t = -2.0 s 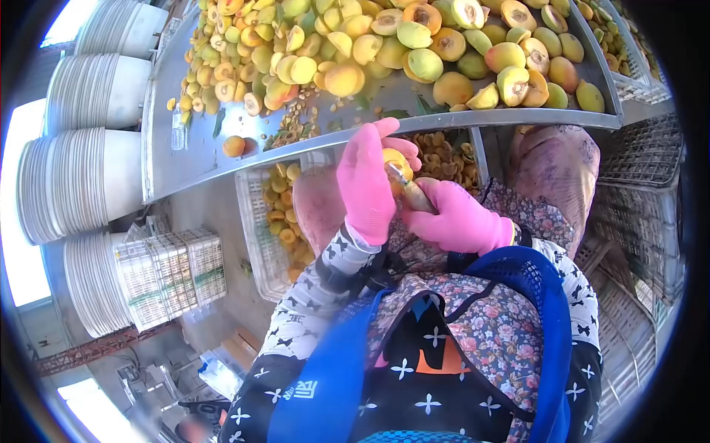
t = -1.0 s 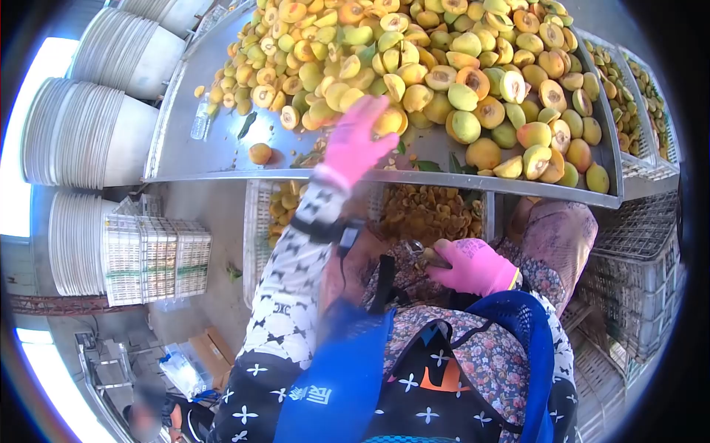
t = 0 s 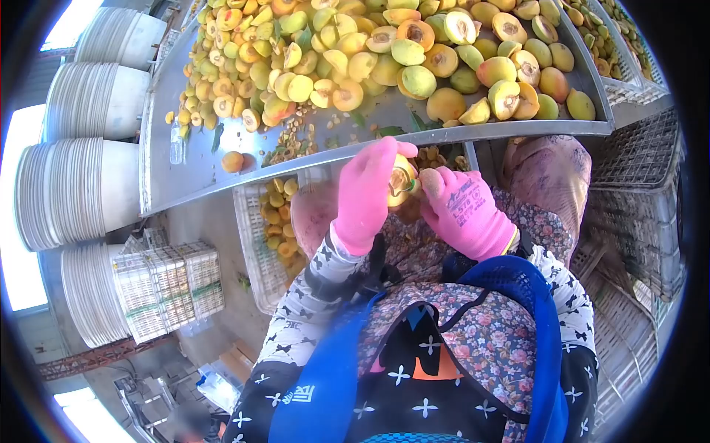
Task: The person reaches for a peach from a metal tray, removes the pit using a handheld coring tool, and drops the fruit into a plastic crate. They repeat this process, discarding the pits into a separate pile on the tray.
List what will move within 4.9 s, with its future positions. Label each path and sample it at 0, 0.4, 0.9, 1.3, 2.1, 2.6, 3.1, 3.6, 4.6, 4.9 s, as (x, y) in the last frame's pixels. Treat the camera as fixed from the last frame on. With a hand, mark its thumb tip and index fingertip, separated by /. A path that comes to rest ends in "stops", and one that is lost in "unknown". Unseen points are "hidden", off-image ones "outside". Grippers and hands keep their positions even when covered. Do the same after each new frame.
metal loop coring tool with handle: (419, 188) (414, 205) (418, 225) (407, 224) (438, 156) (441, 155) (414, 195) (414, 181) (417, 206) (410, 214)
yellow peach half: (347, 95) (347, 95) (347, 95) (347, 95) (403, 180) (405, 161) (400, 161) (387, 178) (404, 178) (390, 197)
left hand: (381, 146)/(406, 151) (374, 141)/(406, 147) (379, 150)/(403, 162) (329, 100)/(324, 99) (385, 148)/(387, 116) (396, 144)/(396, 111) (375, 134)/(384, 115) (376, 144)/(393, 124) (393, 139)/(410, 135) (385, 154)/(403, 152)
right hand: (424, 205)/(426, 184) (406, 234)/(405, 217) (420, 265)/(418, 263) (407, 248)/(411, 235) (416, 172)/(415, 165) (424, 168)/(414, 172) (407, 225)/(410, 208) (419, 193)/(427, 179) (415, 243)/(410, 239) (409, 244)/(405, 240)

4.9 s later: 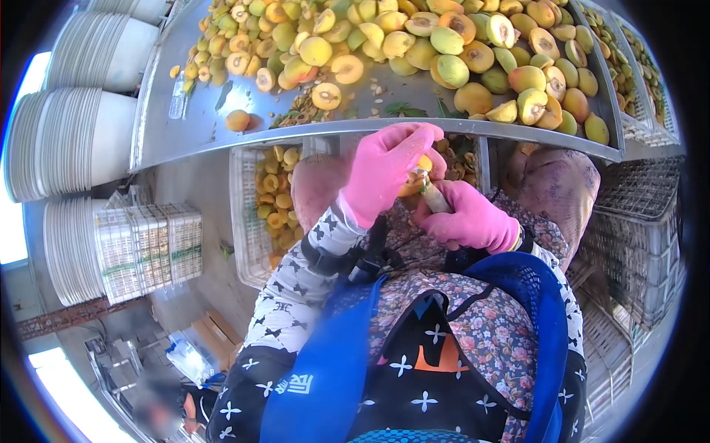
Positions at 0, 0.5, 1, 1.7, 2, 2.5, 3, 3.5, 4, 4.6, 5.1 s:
metal loop coring tool with handle: (433, 196) (426, 201) (433, 177) (435, 189) (448, 159) (439, 176) (452, 200) (436, 195) (440, 169) (456, 151) (444, 165)
small yellow peach half: (326, 96) (326, 96) (339, 119) (428, 135) (435, 140) (440, 146) (438, 162) hidden hidden hidden hidden
yellow-green peach half: (347, 69) (347, 69) (347, 69) (347, 69) (347, 69) (347, 69) (347, 69) (347, 69) (377, 94) (428, 145) (408, 139)
left hand: (422, 131)/(436, 134) (265, 129)/(265, 122) (346, 116)/(340, 94) (407, 110)/(423, 104) (423, 121)/(438, 112) (428, 118)/(441, 120) (431, 110)/(453, 149) (330, 262)/(318, 253) (368, 66)/(341, 61) (407, 120)/(437, 112) (399, 113)/(416, 99)
right hand: (428, 227)/(423, 222) (423, 230)/(420, 225) (418, 193)/(425, 180) (428, 200)/(442, 187) (448, 173)/(459, 158) (432, 198)/(438, 181) (453, 229)/(448, 234) (437, 210)/(449, 200) (440, 189)/(446, 180) (428, 172)/(430, 151) (438, 177)/(448, 155)

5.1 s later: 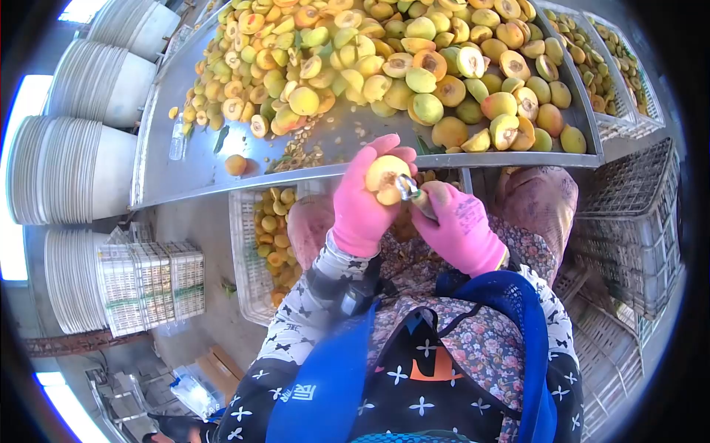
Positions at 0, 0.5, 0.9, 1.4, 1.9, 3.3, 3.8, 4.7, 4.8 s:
metal loop coring tool with handle: (420, 199) (415, 200) (412, 215) (416, 212) (410, 216) (422, 198) stops
yellow-green peach half: (387, 178) (403, 191) (402, 201) (407, 195) (404, 198) (409, 183) (407, 180) (411, 181) (413, 185)
left hand: (375, 158)/(391, 142) (396, 156)/(402, 147) (409, 170)/(413, 159) (417, 184)/(414, 155) (413, 185)/(414, 161) (408, 156)/(412, 144) (406, 154)/(411, 145) (407, 154)/(413, 142) (413, 159)/(417, 147)
right hand: (416, 211)/(424, 190) (418, 219)/(423, 203) (411, 234)/(417, 218) (419, 233)/(421, 206) (414, 235)/(418, 216) (424, 212)/(435, 202) (418, 222)/(427, 205) (417, 209)/(427, 198) (420, 213)/(430, 201)

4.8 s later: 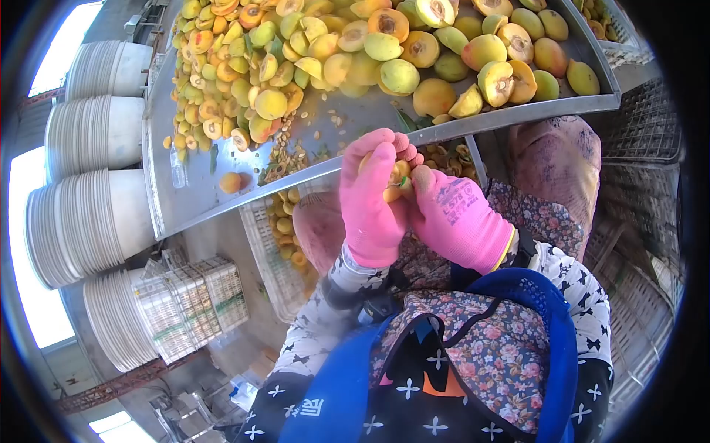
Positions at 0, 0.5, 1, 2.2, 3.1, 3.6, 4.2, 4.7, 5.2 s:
metal loop coring tool with handle: (407, 186) (398, 203) (402, 198) (416, 181) (402, 185) (406, 189) (407, 194) (408, 218) (409, 198)
yellow-green peach half: (393, 177) (384, 190) (390, 182) (362, 162) (386, 170) (391, 174) (389, 173) (368, 159) (377, 171)
left hand: (380, 152)/(384, 134) (385, 171)/(387, 155) (378, 156)/(374, 136) (382, 150)/(351, 110) (372, 143)/(367, 122) (381, 146)/(380, 129) (388, 147)/(387, 130) (324, 124)/(365, 113) (383, 152)/(371, 121)
right hand: (412, 203)/(421, 188) (405, 223)/(405, 198) (403, 222)/(411, 209) (412, 191)/(425, 181) (398, 198)/(411, 189) (404, 208)/(411, 189) (398, 214)/(409, 210) (412, 245)/(413, 228) (411, 217)/(417, 198)

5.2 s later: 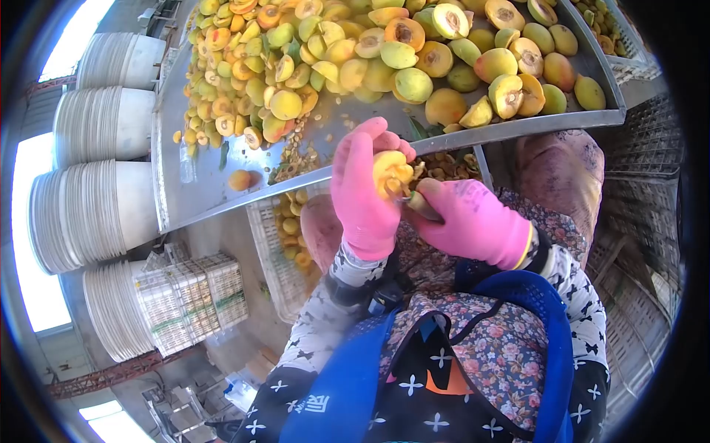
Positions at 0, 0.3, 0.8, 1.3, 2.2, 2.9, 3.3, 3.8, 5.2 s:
metal loop coring tool with handle: (418, 203) (418, 187) (423, 220) (418, 197) (420, 231) (399, 188) (415, 174) (415, 194) (418, 226)
yellow-green peach half: (390, 175) (400, 171) (406, 178) (400, 179) hidden hidden hidden hidden hidden
round yellow peach half: (285, 105) (285, 105) (285, 105) (285, 105) (285, 105) (337, 158) (386, 167) (387, 169) (278, 226)
left hand: (397, 157)/(387, 126) (408, 155)/(396, 125) (375, 140)/(401, 126) (400, 161)/(397, 134) (257, 148)/(240, 139) (295, 151)/(324, 128) (352, 154)/(375, 128) (377, 157)/(387, 137) (266, 203)/(282, 192)
right hand: (419, 222)/(426, 203) (417, 206)/(432, 190) (422, 248)/(425, 237) (422, 217)/(433, 199) (421, 245)/(433, 227) (392, 210)/(397, 180) (415, 191)/(420, 164) (409, 213)/(416, 195) (423, 253)/(426, 244)

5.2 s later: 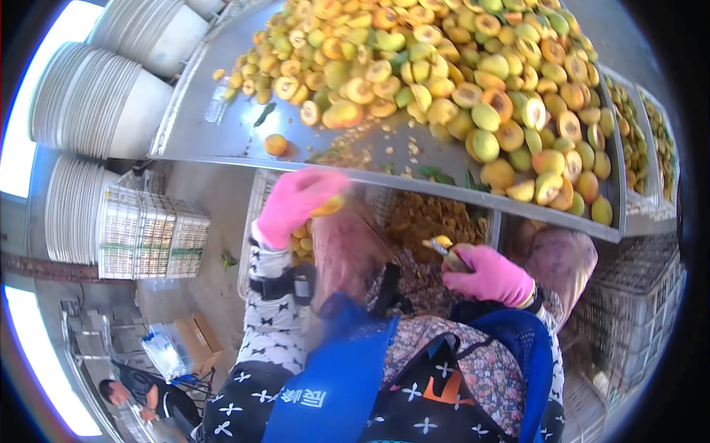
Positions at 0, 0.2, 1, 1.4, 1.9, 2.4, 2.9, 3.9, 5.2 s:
metal loop coring tool with handle: (450, 257) (435, 261) (472, 213) (466, 221) (463, 229) (463, 242) (472, 245) (466, 241) (483, 227)
red-blushed peach half: (344, 115) (340, 115) (447, 193) (447, 209) (451, 203) (447, 219) (458, 206) hidden hidden
orange-yellow peach half: hidden hidden (350, 116) (350, 116) (350, 116) (350, 116) (350, 116) (350, 116) (460, 205)
left hand: (337, 178)/(348, 176) (338, 126)/(323, 108) (469, 188)/(474, 164) (469, 187)/(474, 188) (468, 174)/(475, 182) (476, 176)/(476, 207) (460, 169)/(476, 187) (308, 164)/(306, 157) (452, 183)/(468, 161)
right hand: (447, 281)/(450, 274) (432, 278)/(436, 270) (466, 228)/(478, 208) (467, 235)/(477, 222) (457, 245)/(468, 235) (454, 265)/(452, 263) (463, 267)/(461, 272) (463, 255)/(472, 250) (472, 236)/(487, 219)

